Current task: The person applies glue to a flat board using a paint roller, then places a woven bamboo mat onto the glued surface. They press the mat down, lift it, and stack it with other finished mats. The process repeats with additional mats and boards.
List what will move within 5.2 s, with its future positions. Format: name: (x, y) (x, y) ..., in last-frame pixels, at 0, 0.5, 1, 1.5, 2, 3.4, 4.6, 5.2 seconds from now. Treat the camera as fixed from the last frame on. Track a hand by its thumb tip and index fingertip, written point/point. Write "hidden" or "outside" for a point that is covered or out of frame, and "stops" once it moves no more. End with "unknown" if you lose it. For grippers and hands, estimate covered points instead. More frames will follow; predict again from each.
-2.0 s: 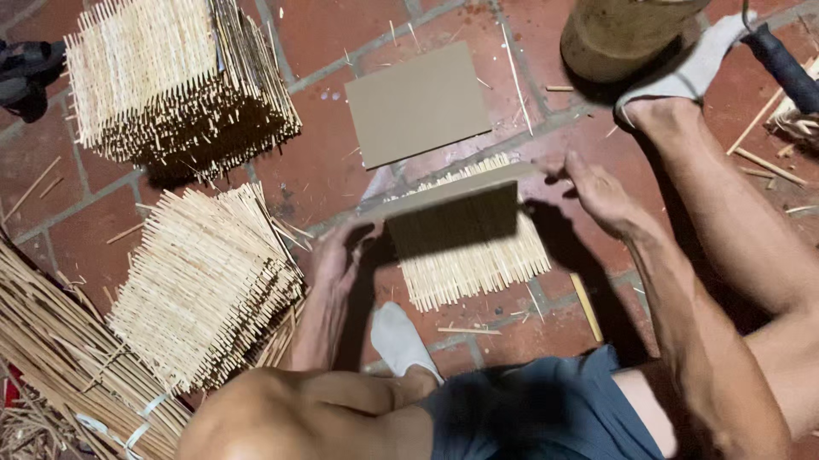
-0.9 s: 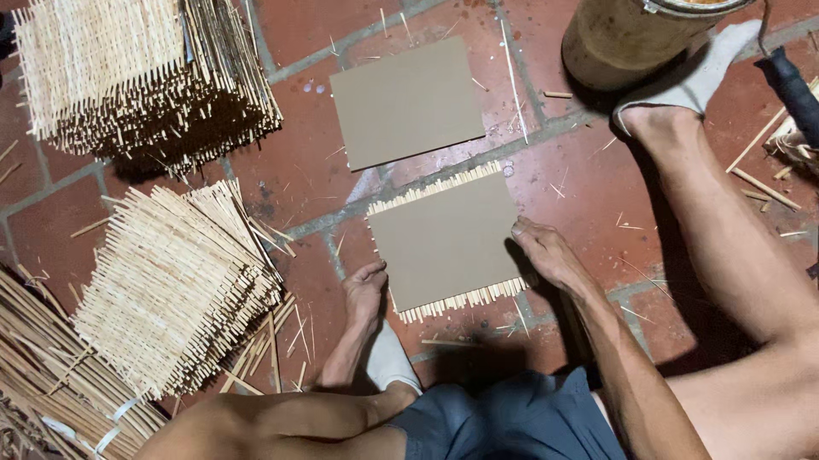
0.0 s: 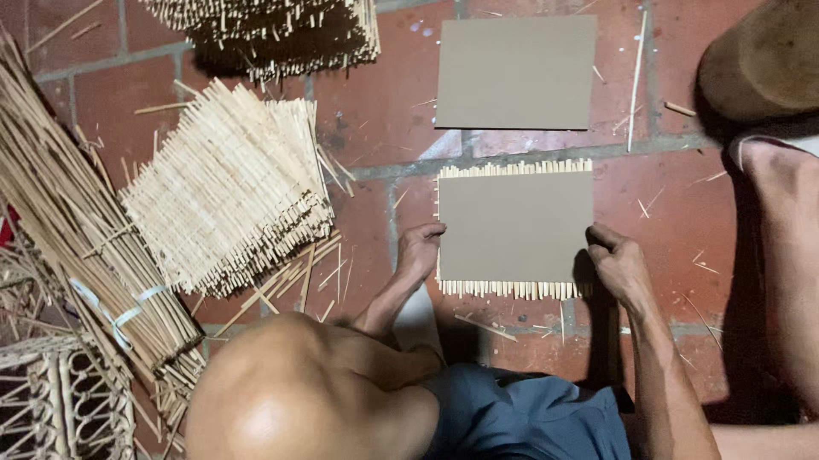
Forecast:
grey-brown flat board: (516, 227) (520, 218) (518, 208) (517, 212) (530, 216) hidden hidden hidden
woven bamboo mat: (516, 230) (516, 230) (516, 230) (516, 230) (529, 218) (501, 234) (506, 231) (559, 208)
left hand: (437, 236)/(443, 227) (437, 230)/(444, 217) (436, 215)/(443, 205) (483, 238)/(483, 223) (474, 238)/(477, 220) (396, 209)/(432, 208) (431, 237)/(427, 221) (460, 219)/(457, 185)
right hand: (595, 247)/(593, 225) (604, 241)/(599, 218) (613, 216)/(608, 194) (590, 201)/(600, 205) (596, 203)/(602, 203) (594, 258)/(598, 237) (586, 256)/(585, 242) (637, 254)/(657, 224)

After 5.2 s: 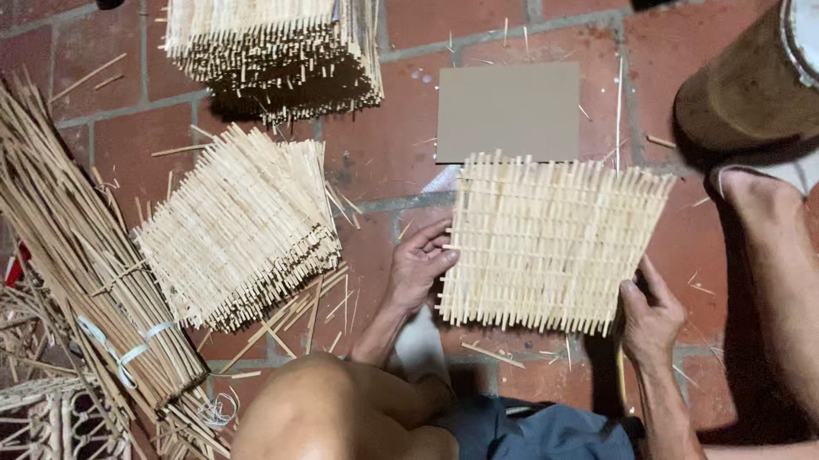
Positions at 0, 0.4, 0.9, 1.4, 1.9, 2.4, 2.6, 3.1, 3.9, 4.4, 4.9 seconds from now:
woven bamboo mat: (548, 243) (551, 237) (552, 235) (535, 223) (369, 105) outside outside outside outside outside outside
left hand: (455, 255)/(451, 223) (447, 232)/(451, 212) (448, 220)/(453, 216) (435, 210)/(439, 205) (282, 120)/(283, 111) outside outside outside outside outside (429, 206)/(429, 207)
right hand: (624, 285)/(640, 257) (631, 284)/(654, 256) (633, 283)/(655, 255) (623, 268)/(642, 239) (476, 124)/(478, 104) outside outside outside outside outside (552, 250)/(558, 230)

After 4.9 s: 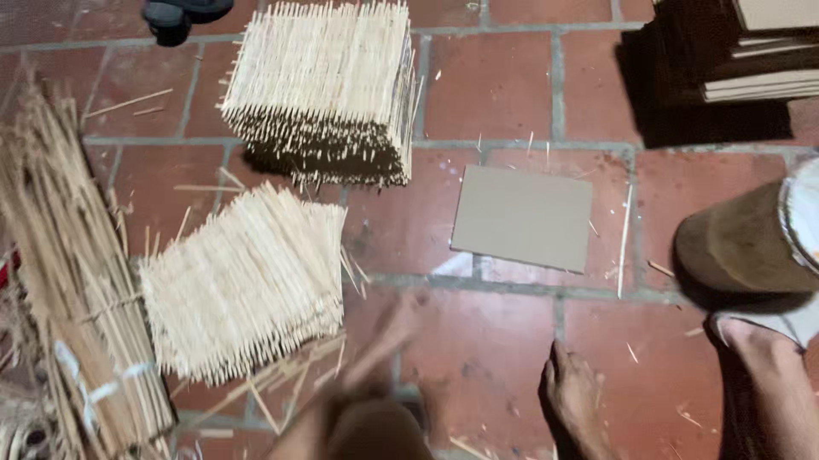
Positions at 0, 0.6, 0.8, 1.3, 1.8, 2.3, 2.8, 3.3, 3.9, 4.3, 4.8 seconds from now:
woven bamboo mat: (241, 279) (241, 279) (241, 279) (241, 279) (242, 276) (219, 285) (479, 313) (525, 360) (545, 385) (540, 391) (532, 374)
flat bamboo stick tool: outside outside outside outside outside outside outside outside outside outside (646, 435)
left hand: (437, 301)/(437, 302) (476, 455)/outside (465, 403)/(466, 420) (214, 306)/(183, 307) (172, 322)/(146, 321) (138, 294)/(131, 287) (341, 306)/(326, 304) (446, 338)/(446, 327) (470, 372)/(477, 360) (452, 401)/(475, 392) (520, 403)/(521, 365)
right hand: (549, 364)/(556, 343) (558, 358)/(558, 347) (564, 359)/(564, 350) (565, 347)/(570, 344) (570, 357)/(570, 349) (561, 350)/(564, 342) (608, 459)/(619, 459) (647, 457)/(641, 455) (669, 436)/(660, 432) (738, 451)/(733, 447) (628, 403)/(623, 411)

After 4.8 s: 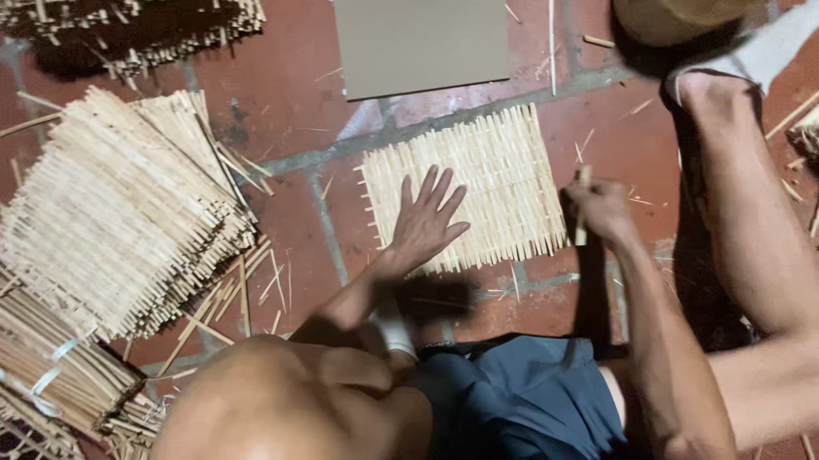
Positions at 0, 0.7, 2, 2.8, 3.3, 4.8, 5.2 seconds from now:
flat bamboo stick tool: (582, 204) (564, 210) (558, 127) (558, 130) (555, 120) (519, 129) (523, 128)
left hand: (465, 227)/(459, 190) (454, 225)/(440, 168) (514, 256)/(526, 210) stops
right hand: (570, 188)/(567, 198) (551, 195)/(553, 198) (543, 125)/(539, 120) (542, 124)/(537, 124) (545, 117)/(542, 115) (508, 129)/(507, 125) (512, 124)/(509, 124)

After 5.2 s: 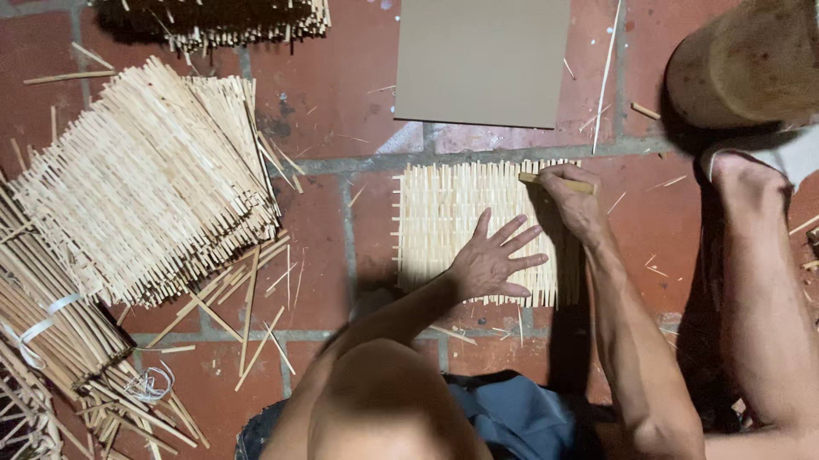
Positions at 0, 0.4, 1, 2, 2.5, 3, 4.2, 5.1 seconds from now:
flat bamboo stick tool: (557, 183) (518, 181) (526, 181) (472, 178) (478, 182) (600, 204) (560, 330) (536, 329)
left hand: (527, 301)/(547, 258) (511, 285)/(517, 238) (515, 283)/(521, 235) (491, 281)/(478, 253) (492, 279)/(481, 247) (542, 289)/(558, 245) (534, 296)/(553, 257) (509, 291)/(547, 255)
right hand: (545, 176)/(542, 174) (509, 175)/(507, 169) (516, 172)/(512, 174) (464, 175)/(463, 171) (469, 177)/(467, 173) (590, 198)/(589, 191) (563, 345)/(564, 323) (540, 340)/(545, 340)

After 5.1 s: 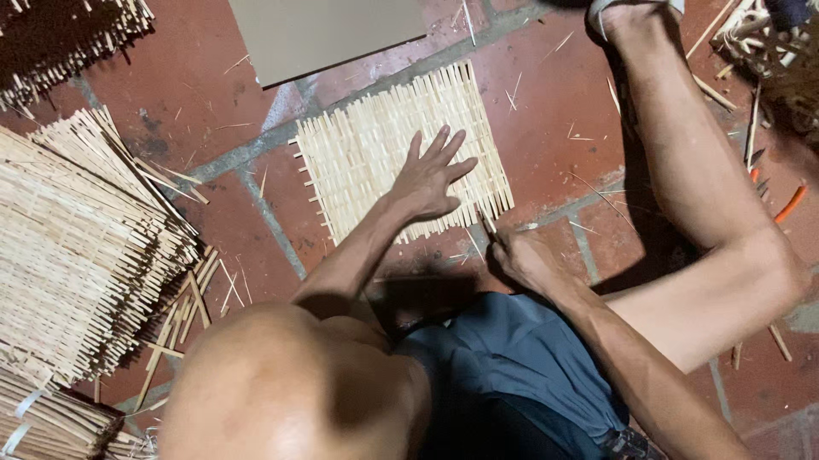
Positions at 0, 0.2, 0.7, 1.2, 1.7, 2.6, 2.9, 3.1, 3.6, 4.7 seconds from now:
flat bamboo stick tool: (493, 234) (482, 233) (480, 231) (445, 240) (449, 238) (407, 247) (411, 248) (412, 247) (408, 248) (386, 255)
left hand: (454, 207)/(476, 159) (434, 207)/(471, 160) (430, 191)/(474, 164) (427, 188)/(426, 142) (435, 190)/(434, 142) (406, 183)/(391, 139) (414, 180)/(402, 136) (415, 181)/(403, 138) (416, 183)/(405, 137) (407, 189)/(406, 138)
right hand: (498, 242)/(505, 241) (484, 242)/(487, 239) (477, 236)/(486, 235) (443, 253)/(450, 250) (444, 245)/(456, 248) (403, 261)/(414, 261) (408, 263)/(419, 262) (408, 262)/(421, 263) (407, 255)/(416, 253) (386, 268)/(396, 264)

